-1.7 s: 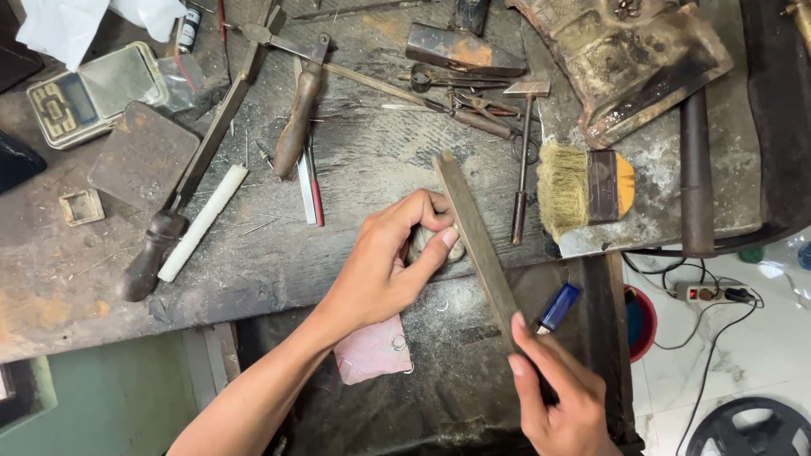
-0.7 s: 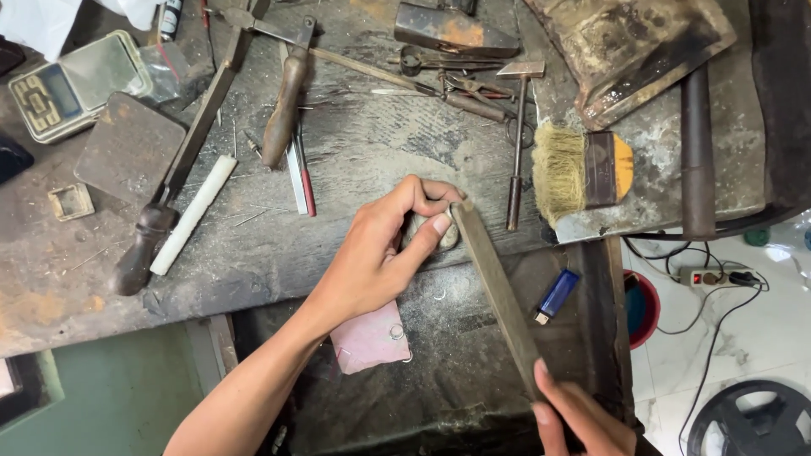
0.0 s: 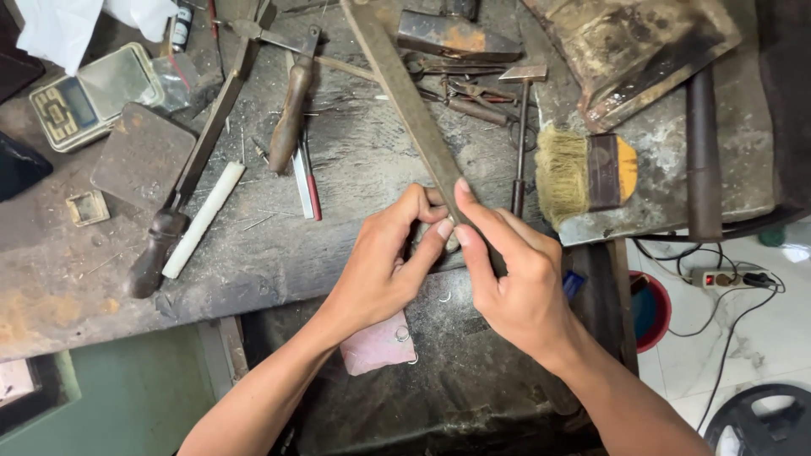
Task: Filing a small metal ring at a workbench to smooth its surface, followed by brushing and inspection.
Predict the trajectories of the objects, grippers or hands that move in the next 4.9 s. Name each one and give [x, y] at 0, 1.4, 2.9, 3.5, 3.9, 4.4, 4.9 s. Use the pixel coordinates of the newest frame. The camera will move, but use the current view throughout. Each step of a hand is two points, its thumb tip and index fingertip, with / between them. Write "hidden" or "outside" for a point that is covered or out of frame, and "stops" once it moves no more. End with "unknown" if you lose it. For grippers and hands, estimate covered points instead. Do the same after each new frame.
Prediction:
long flat metal file: [418, 120] [494, 227] [453, 200] [513, 292] [444, 170] [510, 272] [414, 112]
right hand: [462, 232]/[462, 189] [526, 328]/[530, 289] [488, 297]/[491, 258] [541, 380]/[543, 347] [483, 278]/[485, 238] [538, 364]/[543, 331] [459, 225]/[459, 182]

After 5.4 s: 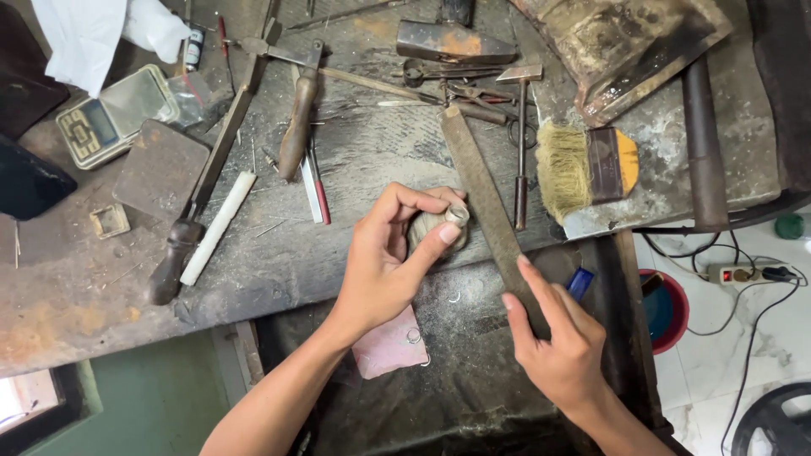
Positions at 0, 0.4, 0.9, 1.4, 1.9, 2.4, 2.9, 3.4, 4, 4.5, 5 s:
small silver ring: [457, 215] [451, 271] [460, 273] [456, 272] [457, 272] [462, 266] [461, 274] stops
left hand: [450, 229]/[440, 213] [448, 286]/[445, 264] [448, 277]/[455, 264] [444, 278]/[449, 260] [446, 277]/[451, 260] [447, 277]/[449, 258] [446, 279]/[449, 265] [452, 285]/[451, 264] [450, 283]/[455, 272] [451, 288]/[456, 268] [450, 287]/[450, 257]
right hand: [507, 294]/[521, 262] [482, 276]/[493, 254] [461, 282]/[466, 280] [461, 277]/[473, 259] [460, 276]/[466, 255] [463, 276]/[474, 266] [464, 279]/[471, 279] [461, 277]/[473, 275] [462, 277]/[475, 264] stops

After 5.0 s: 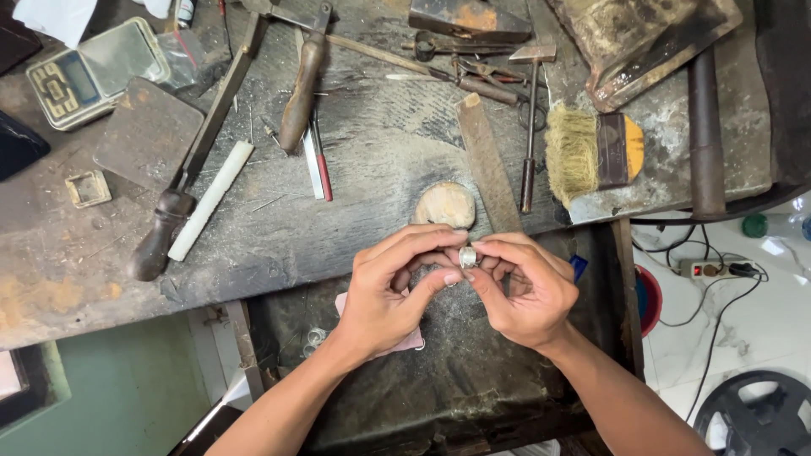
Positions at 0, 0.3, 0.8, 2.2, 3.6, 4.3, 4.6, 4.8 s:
long flat metal file: [501, 208] [501, 208] [501, 208] [501, 208] [508, 230] [539, 222] [536, 268] [529, 289]
small silver ring: [468, 257] [468, 258] [467, 258] [466, 264] [473, 194] stops
left hand: [459, 269]/[459, 239] [461, 267]/[462, 239] [462, 268]/[465, 253] [470, 271]/[476, 257] [473, 209]/[458, 200] [466, 203]/[453, 201] [464, 202]/[463, 187] [464, 202]/[453, 197]
right hand: [469, 258]/[480, 244] [467, 260]/[481, 245] [468, 258]/[480, 246] [471, 263]/[472, 270] [512, 318]/[540, 285] [541, 333]/[567, 296] [558, 365]/[558, 325] [554, 374]/[550, 343]

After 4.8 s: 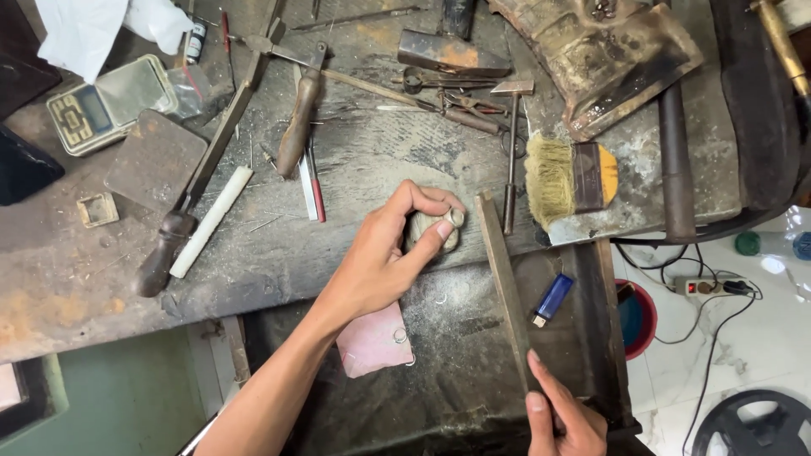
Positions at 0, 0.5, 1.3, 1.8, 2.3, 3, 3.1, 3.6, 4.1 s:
long flat metal file: [513, 308] [517, 310] [507, 309] [497, 317] stops
small silver ring: [455, 218] [458, 214] [448, 210] [432, 222] [444, 220] stops
left hand: [448, 226]/[438, 221] [453, 223]/[453, 194] [441, 218]/[445, 203] [425, 226]/[434, 216] [431, 227]/[440, 207] [433, 226]/[443, 211] [436, 226]/[444, 211] [436, 224]/[445, 212] [436, 227]/[442, 200]
right hand: [537, 390]/[535, 360] [511, 376]/[534, 348] [499, 367]/[527, 338] [482, 269]/[496, 244] [444, 227]/[450, 228] [451, 230]/[460, 215] stops

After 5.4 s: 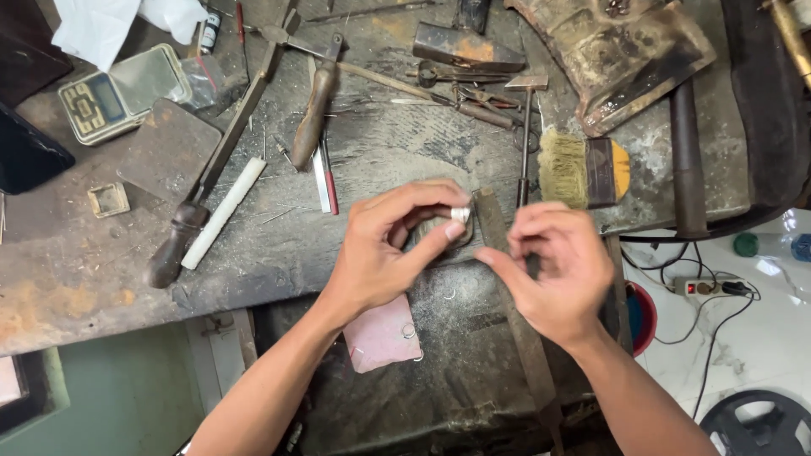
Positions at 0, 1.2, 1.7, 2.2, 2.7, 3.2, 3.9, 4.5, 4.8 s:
long flat metal file: [521, 310] [519, 303] [518, 317] [485, 224] [488, 155] [514, 315] [486, 229] [509, 305] [457, 162]
left hand: [462, 224]/[464, 204] [462, 217]/[456, 211] [467, 215]/[452, 216] [459, 215]/[443, 221] [466, 217]/[451, 220] [463, 218]/[448, 219] [460, 216]/[443, 217] stops
right hand: [487, 245]/[523, 227] [518, 367]/[537, 340] [547, 399]/[537, 364] [505, 318]/[508, 279] [510, 256]/[515, 217] [547, 405]/[538, 369] [509, 317]/[510, 280] [535, 392]/[537, 353] [485, 269]/[491, 226]

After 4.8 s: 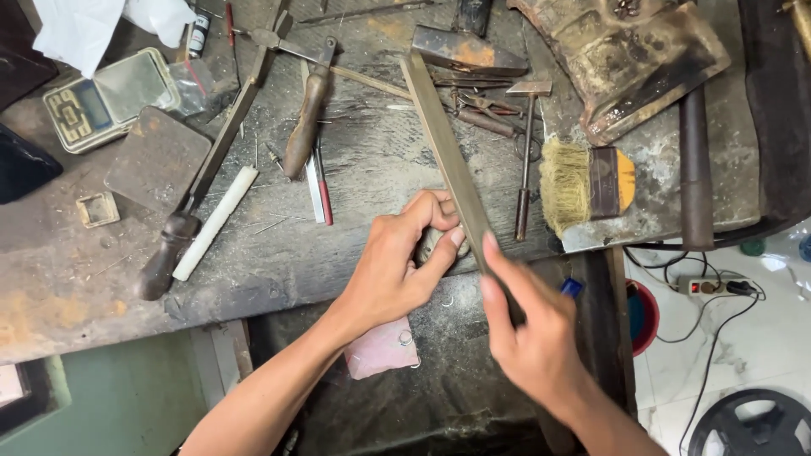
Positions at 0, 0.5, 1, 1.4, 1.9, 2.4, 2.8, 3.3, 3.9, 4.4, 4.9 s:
long flat metal file: [456, 175] [507, 279] [450, 145] [516, 279] [512, 292] stops
small silver ring: [461, 227] [468, 224] [468, 229] [471, 225] [468, 262] [466, 253] [460, 251] [449, 257] stops
left hand: [458, 234]/[437, 238] [458, 234]/[441, 237] [462, 236]/[447, 239] [461, 236]/[452, 230] [464, 274]/[464, 259] [453, 268]/[462, 237] [448, 265]/[457, 238] [445, 266]/[449, 249] [440, 269]/[447, 239] stops
right hand: [483, 285]/[490, 242] [530, 378]/[532, 342] [477, 254]/[480, 213] [523, 353]/[537, 326] [526, 317]/[535, 295] [469, 267]/[472, 259] [465, 265]/[484, 243] [455, 266]/[462, 242] [455, 267]/[463, 233] [453, 269]/[462, 230] [457, 268]/[466, 238]

